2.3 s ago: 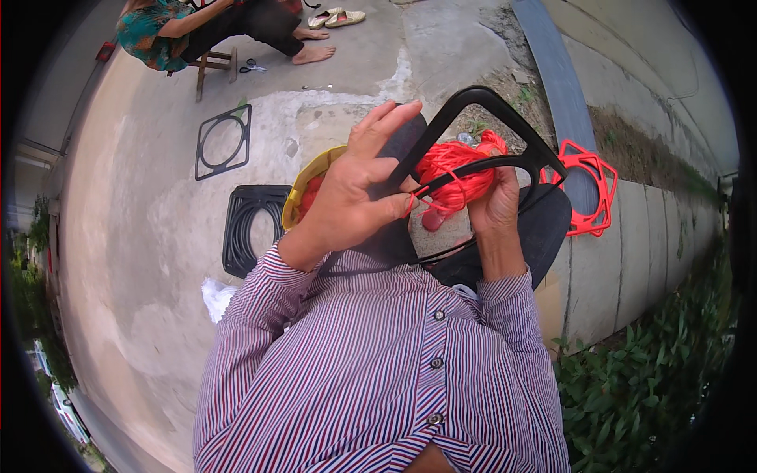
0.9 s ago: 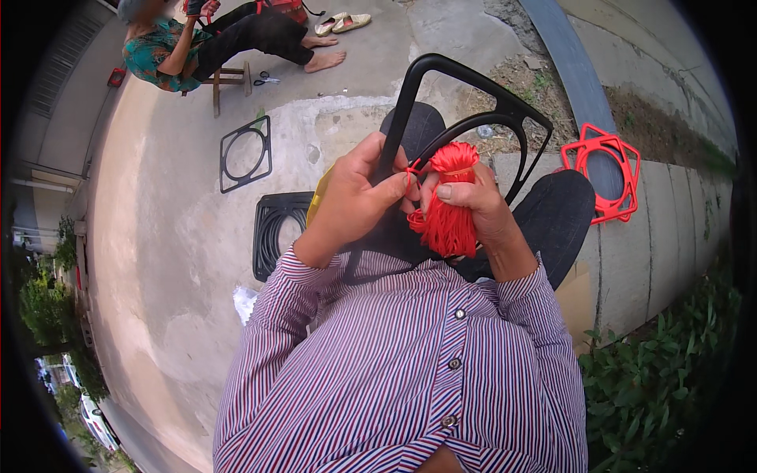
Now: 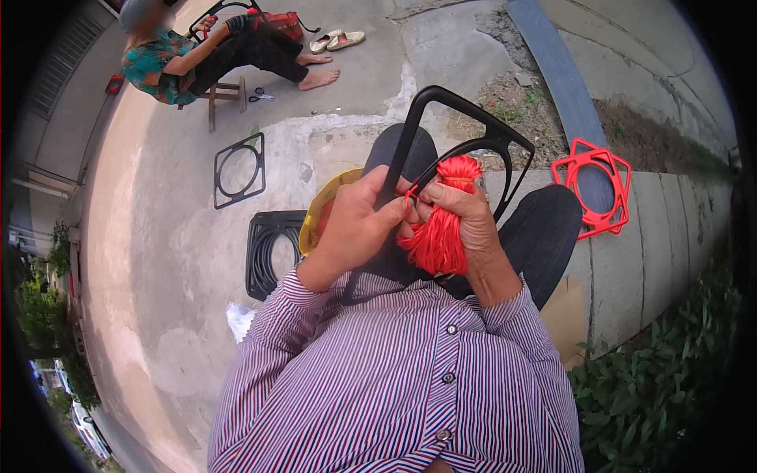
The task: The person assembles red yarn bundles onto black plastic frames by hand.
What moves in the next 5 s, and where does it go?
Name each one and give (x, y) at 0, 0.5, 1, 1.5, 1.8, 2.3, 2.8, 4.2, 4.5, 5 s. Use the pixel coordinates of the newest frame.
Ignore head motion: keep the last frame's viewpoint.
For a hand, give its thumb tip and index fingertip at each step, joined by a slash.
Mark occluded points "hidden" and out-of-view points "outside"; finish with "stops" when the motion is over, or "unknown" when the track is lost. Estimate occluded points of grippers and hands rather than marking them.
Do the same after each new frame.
black square plastic frame with inner ring: (450, 154) (446, 154) (451, 158) (452, 163) (452, 168) (451, 168) (449, 163) (466, 154) (490, 170) (509, 184)
red yarn bundle: (446, 216) (439, 217) (445, 217) (450, 222) (462, 228) (473, 231) (477, 236) (450, 195) (431, 213) (473, 188)
left hand: (408, 199)/(412, 193) (399, 209)/(407, 200) (418, 208)/(412, 203) (414, 212)/(412, 204) (417, 211)/(415, 205) (417, 211)/(414, 203) (408, 200)/(410, 199) (423, 208)/(434, 183) (432, 208)/(440, 166) (438, 231)/(456, 197)
right hand: (437, 184)/(429, 193) (417, 192)/(421, 195) (428, 198)/(427, 198) (432, 212)/(432, 209) (446, 217)/(444, 213) (465, 214)/(461, 213) (471, 218)/(465, 215) (446, 168)/(452, 136) (488, 176)/(462, 173) (468, 157)/(450, 145)

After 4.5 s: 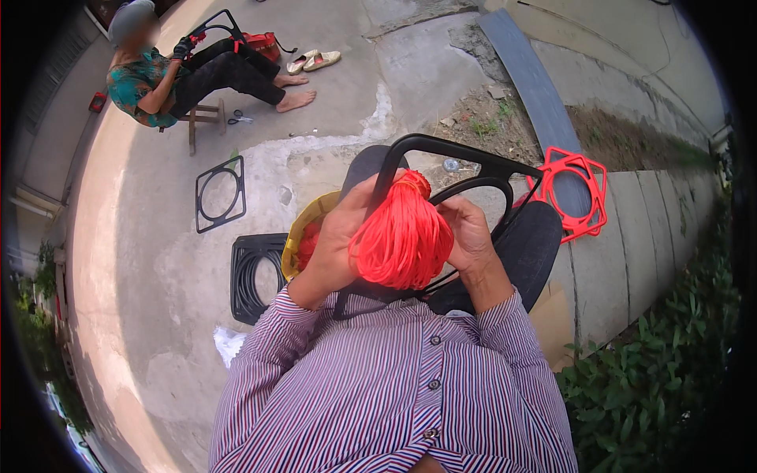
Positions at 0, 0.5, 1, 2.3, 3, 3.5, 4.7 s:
black square plastic frame with inner ring: (455, 189) (475, 201) (419, 185) (410, 180) (410, 178) (411, 175) (439, 179)
red yarn bundle: (402, 234) (441, 207) (466, 237) (363, 312) (363, 312) (363, 312) (409, 213)
left hand: (402, 230)/(408, 189) (410, 251)/(424, 218) (381, 228)/(382, 223) (367, 189)/(386, 219) (374, 211)/(379, 221) (382, 214)/(375, 215) (391, 221)/(404, 187)
right hand: (456, 193)/(431, 193) (436, 177)/(419, 166) (492, 220)/(470, 199) (398, 215)/(397, 206) (396, 215)/(397, 221) (389, 225)/(386, 231) (453, 172)/(436, 173)

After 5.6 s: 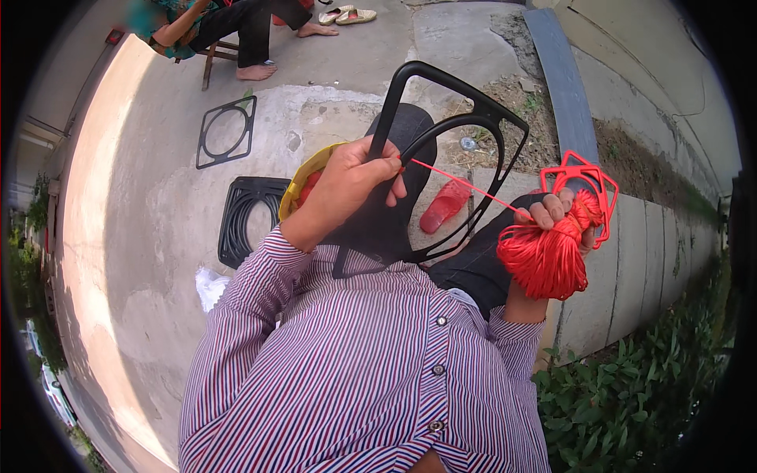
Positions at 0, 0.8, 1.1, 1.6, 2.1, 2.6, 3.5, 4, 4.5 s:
black square plastic frame with inner ring: (440, 128) (489, 146) (513, 175) (463, 145) (464, 137) (469, 146) (434, 119) (475, 167) (508, 184)
red yarn bundle: (551, 246) (454, 175) (479, 176) (519, 205) (456, 187) (459, 185) (546, 199) (459, 176) (463, 198)
left hand: (395, 158)/(399, 164) (430, 180)/(449, 151) (444, 209)/(473, 173) (419, 171)/(420, 173) (414, 168)/(414, 172) (424, 183)/(417, 179) (392, 158)/(391, 155) (430, 188)/(451, 152) (447, 223)/(467, 179)
right hand: (594, 221)/(564, 209) (515, 160)/(484, 140) (496, 144)/(468, 125) (560, 223)/(535, 187) (437, 173)/(446, 149) (437, 180)/(454, 161) (565, 203)/(558, 163) (445, 151)/(461, 132) (474, 148)/(452, 141)

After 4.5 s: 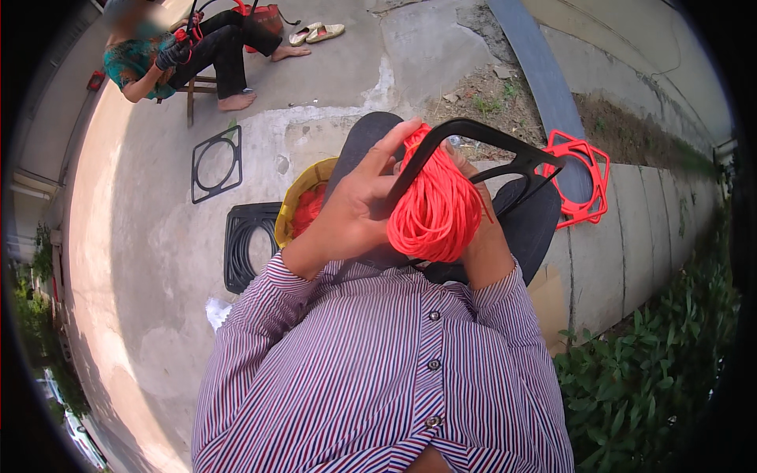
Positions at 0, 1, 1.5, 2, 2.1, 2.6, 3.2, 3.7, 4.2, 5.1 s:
black square plastic frame with inner ring: (477, 177) (434, 157) (437, 163) (389, 120) (369, 110) (388, 117) (394, 114) (378, 114) (437, 145) (461, 170)
red yarn bundle: (433, 199) (436, 196) (433, 225) (613, 251) (619, 253) (489, 197) (586, 188) (553, 194) (421, 174) (464, 160)
left hand: (423, 225)/(436, 180) (398, 202)/(399, 194) (409, 198)/(400, 186) (355, 158)/(356, 164) (334, 156)/(337, 157) (353, 172)/(351, 166) (351, 170)/(357, 166) (344, 170)/(349, 168) (409, 188)/(418, 153) (418, 205)/(430, 184)
right hand: (443, 148)/(422, 145) (412, 187)/(420, 179) (409, 205)/(423, 189) (654, 227)/(643, 212) (654, 231)/(643, 223) (514, 199)/(497, 165) (611, 190)/(590, 143) (571, 200)/(562, 172) (421, 159)/(429, 140) (497, 159)/(478, 149)

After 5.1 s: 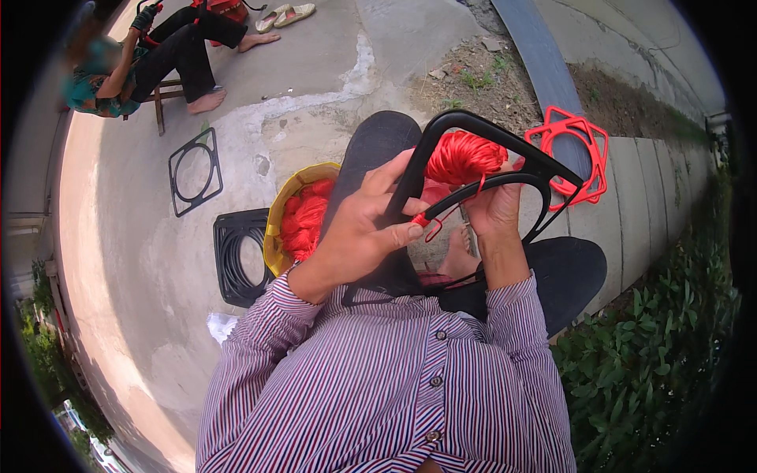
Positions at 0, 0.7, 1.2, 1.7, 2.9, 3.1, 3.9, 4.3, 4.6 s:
black square plastic frame with inner ring: (467, 190) (400, 141) (432, 157) (435, 167) (421, 162) (386, 132) (457, 178) (503, 206) (450, 182)
red yarn bundle: (464, 158) (579, 347) (446, 192) (462, 203) (593, 246) (627, 275) (428, 203) (448, 206) (467, 203)
left hand: (420, 235)/(432, 208) (372, 191)/(377, 163) (405, 204)/(403, 173) (408, 206)/(398, 185) (389, 186)/(386, 191) (350, 170)/(352, 176) (413, 224)/(426, 184) (422, 267)/(440, 200) (403, 230)/(399, 211)
right hand: (501, 159)/(479, 144) (616, 310)/(587, 326) (419, 189)/(432, 167) (428, 194)/(451, 176) (634, 234)/(621, 204) (663, 264)/(655, 243) (431, 180)/(438, 160) (465, 155)/(430, 142) (496, 188)/(478, 168)

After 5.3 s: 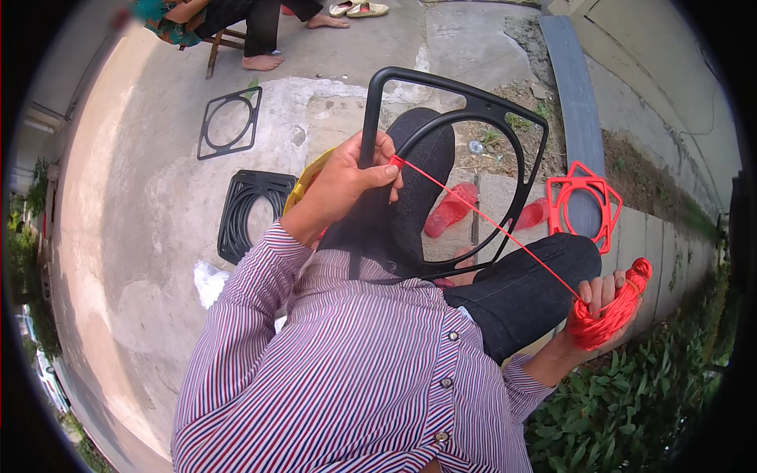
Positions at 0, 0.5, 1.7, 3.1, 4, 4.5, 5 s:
black square plastic frame with inner ring: (440, 121) (494, 164) (459, 122) (498, 179) (479, 149) (533, 204) (495, 167)
red yarn bundle: (610, 309) (474, 192) (596, 342) (501, 211) (505, 211) (486, 204) (550, 268)
left hand: (397, 165)/(397, 152) (437, 198)/(449, 177) (415, 169)/(415, 149) (442, 210)/(441, 193) (432, 189)/(430, 182) (457, 235)/(487, 191) (448, 198)/(445, 191)
right hand: (641, 299)/(622, 291) (482, 176)/(489, 154) (638, 331)/(615, 320) (523, 213)/(509, 186) (514, 218)/(517, 175) (500, 175)/(482, 160) (595, 268)/(571, 247)

